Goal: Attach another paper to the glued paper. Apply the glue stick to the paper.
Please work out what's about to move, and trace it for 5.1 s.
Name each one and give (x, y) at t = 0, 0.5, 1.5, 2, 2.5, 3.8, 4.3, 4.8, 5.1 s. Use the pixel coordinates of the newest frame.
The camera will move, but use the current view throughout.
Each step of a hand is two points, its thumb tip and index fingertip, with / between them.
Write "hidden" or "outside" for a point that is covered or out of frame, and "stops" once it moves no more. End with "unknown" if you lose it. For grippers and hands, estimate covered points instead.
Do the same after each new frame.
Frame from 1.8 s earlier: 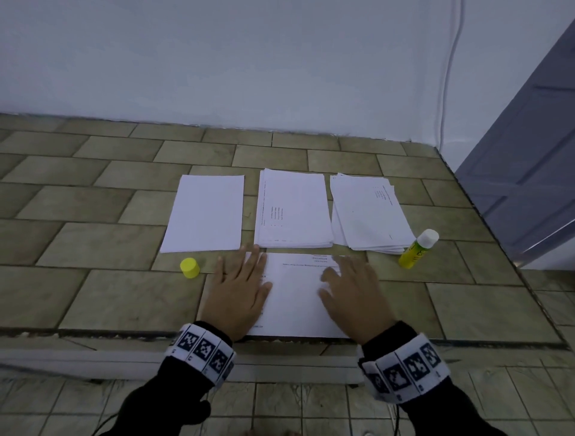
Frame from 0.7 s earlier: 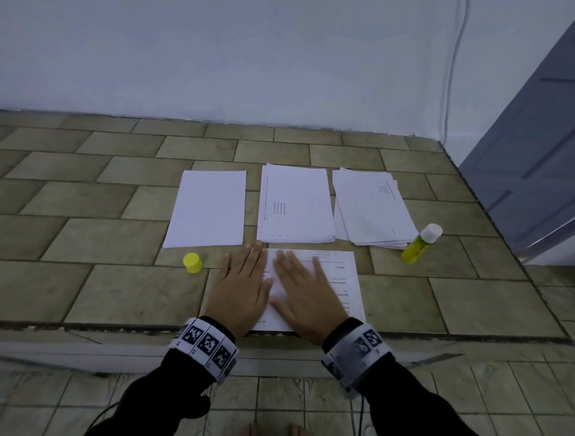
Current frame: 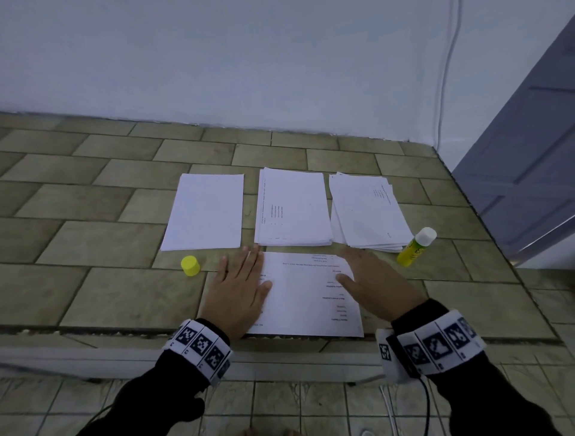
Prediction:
yellow glue stick: (416, 247) (416, 247) (416, 247) (416, 247) (416, 247) (408, 246) (406, 246) (403, 247) (393, 248)
printed form sheet: (287, 294) (287, 294) (297, 290) (308, 174) (291, 203) stops
blank hole-punched sheet: (206, 211) (206, 211) (206, 211) (206, 211) (206, 211) (208, 206) (212, 201) (306, 206) (313, 277)
left hand: (269, 276)/(259, 259) (281, 291)/(261, 253) (283, 292)/(264, 249) (277, 286)/(253, 243) (278, 286)/(256, 246) (237, 235)/(214, 223) (219, 204)/(207, 206) (280, 245)/(281, 222) (273, 308)/(289, 286)
right hand: (334, 271)/(333, 248) (335, 264)/(336, 253) (338, 245)/(338, 246) (354, 194)/(356, 193) (322, 217)/(327, 216) (399, 243)/(406, 232) (395, 244)/(404, 229) (391, 245)/(399, 231) (385, 253)/(386, 238)

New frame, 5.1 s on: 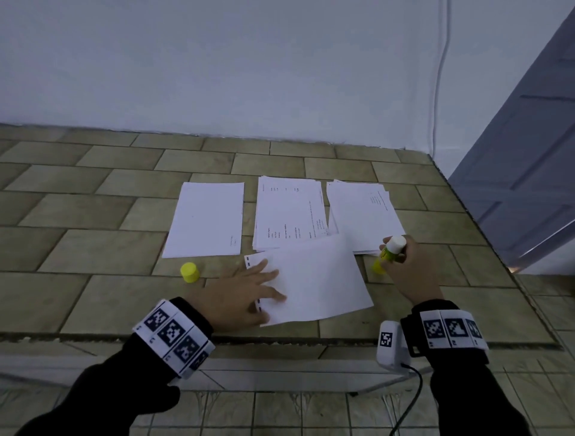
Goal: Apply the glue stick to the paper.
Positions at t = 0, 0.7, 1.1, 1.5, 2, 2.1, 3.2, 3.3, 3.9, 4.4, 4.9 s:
yellow glue stick: (389, 253) (335, 249) (299, 252) (263, 243) (267, 241) (278, 240) (255, 265) (262, 266) (357, 262) (254, 302) (328, 298)
blank hole-punched sheet: (308, 280) (288, 294) stops
left hand: (271, 314)/(287, 292) (267, 289)/(250, 266) (266, 297)/(253, 265) (266, 298)/(251, 259) (267, 297)/(250, 261) (265, 297)/(251, 260) (273, 306)/(255, 258) (272, 305)/(251, 259) (270, 303)/(250, 259) (250, 290)/(248, 265) (251, 288)/(250, 261)
right hand: (382, 259)/(383, 243) (329, 259)/(328, 237) (295, 261)/(300, 248) (260, 253)/(257, 228) (262, 251)/(267, 238) (272, 250)/(277, 238) (250, 275)/(255, 264) (258, 275)/(263, 265) (348, 267)/(356, 264) (247, 314)/(249, 298) (321, 308)/(319, 297)

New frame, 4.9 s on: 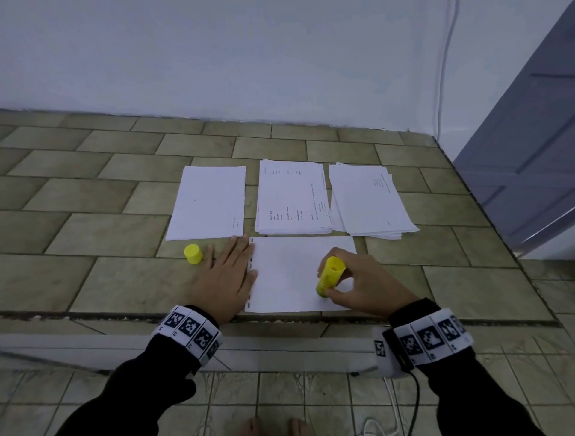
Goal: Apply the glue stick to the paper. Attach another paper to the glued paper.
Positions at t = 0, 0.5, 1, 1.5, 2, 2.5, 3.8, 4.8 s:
yellow glue stick: (330, 276) (358, 272) (261, 280) (270, 226) (308, 275) (309, 225) (359, 223) (412, 230)
left hand: (253, 268)/(252, 243) (254, 269)/(252, 242) (251, 269)/(251, 248) (255, 265)/(252, 244) (273, 284)/(252, 239) (272, 284)/(251, 240) (270, 283)/(248, 239) (267, 278)/(249, 242)
right hand: (323, 287)/(321, 276) (346, 283)/(348, 274) (258, 292)/(257, 277) (270, 241)/(273, 226) (301, 294)/(302, 281) (304, 239)/(312, 233) (351, 238)/(354, 218) (399, 240)/(418, 241)

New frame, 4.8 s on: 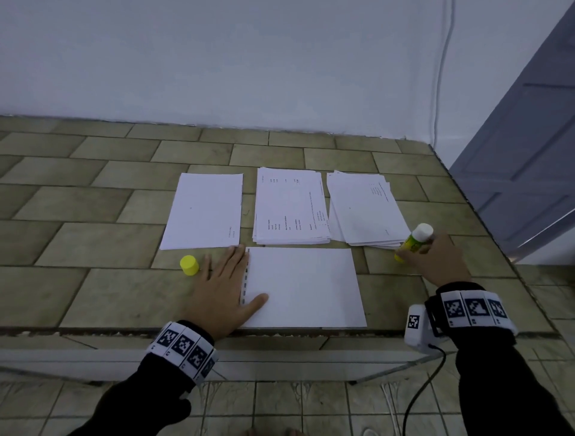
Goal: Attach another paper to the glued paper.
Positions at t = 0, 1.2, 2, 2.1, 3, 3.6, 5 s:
hole-punched sheet with short printed list: (368, 209) (361, 202) (296, 265) (296, 268) (306, 286) stops
left hand: (265, 290)/(247, 252) (261, 286)/(247, 247) (219, 240)/(228, 231) (243, 259)/(237, 236) (251, 293)/(253, 279) (251, 297)/(252, 284) (267, 277)/(264, 255)
right hand: (399, 250)/(417, 251) (360, 216)/(370, 211) (329, 273)/(324, 256) (332, 281)/(326, 261) (350, 296)/(347, 284) (352, 310)/(348, 286) (352, 307)/(344, 283)

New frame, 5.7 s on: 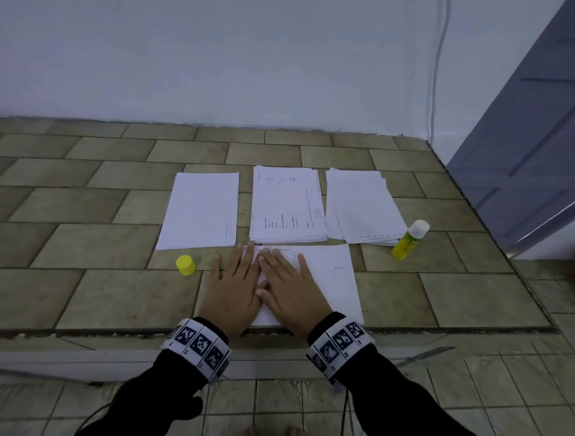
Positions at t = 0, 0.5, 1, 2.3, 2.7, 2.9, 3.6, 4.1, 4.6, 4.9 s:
hole-punched sheet with short printed list: (319, 279) (319, 279) (319, 279) (301, 291) (310, 210) (292, 187) (285, 204) stops
hole-punched sheet with small corner text: (201, 210) (201, 210) (201, 210) (201, 210) (201, 210) (201, 210) (201, 210) (201, 210) (201, 210) (205, 198)
left hand: (264, 284)/(259, 259) (265, 281)/(258, 257) (267, 281)/(260, 257) (281, 299)/(255, 249) (283, 296)/(253, 250) (280, 294)/(252, 257) (281, 295)/(253, 249) (281, 294)/(254, 250) (246, 226)/(231, 203) (232, 227)/(208, 209)
right hand: (259, 285)/(262, 257) (323, 269)/(337, 260) (290, 275)/(294, 249) (347, 248)/(341, 251) (370, 196)/(363, 196) (343, 203)/(341, 198) (315, 221)/(321, 217) (318, 206)/(326, 204) (394, 215)/(430, 204) (391, 239)/(402, 230)

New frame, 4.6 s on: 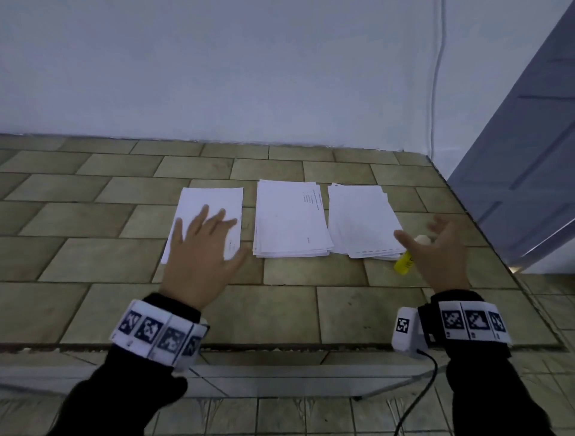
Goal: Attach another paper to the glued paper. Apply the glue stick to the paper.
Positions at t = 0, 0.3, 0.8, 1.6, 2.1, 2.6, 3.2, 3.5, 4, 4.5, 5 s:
yellow glue stick: (409, 256) (403, 255) (399, 254) (394, 257) (368, 256) (303, 253) (258, 249) (299, 247) (314, 259) (271, 280) (357, 279)
hole-punched sheet with small corner text: (211, 205) (210, 215) (213, 216) (309, 283) (303, 300) (291, 304) stops
left hand: (249, 241)/(235, 219) (235, 241)/(212, 224) (224, 229)/(214, 226) (284, 321)/(290, 295) (271, 308)/(258, 271) (267, 310)/(259, 269) (267, 308)/(253, 264) (265, 308)/(253, 265) (272, 323)/(253, 265) (274, 323)/(253, 264) (266, 307)/(253, 267)
right hand: (395, 230)/(431, 219) (393, 253)/(403, 245) (388, 254)/(397, 246) (389, 262)/(394, 243) (359, 262)/(361, 237) (295, 261)/(304, 239) (253, 259)/(261, 242) (298, 253)/(305, 245) (306, 269)/(316, 263) (270, 288)/(277, 281) (349, 284)/(352, 278)

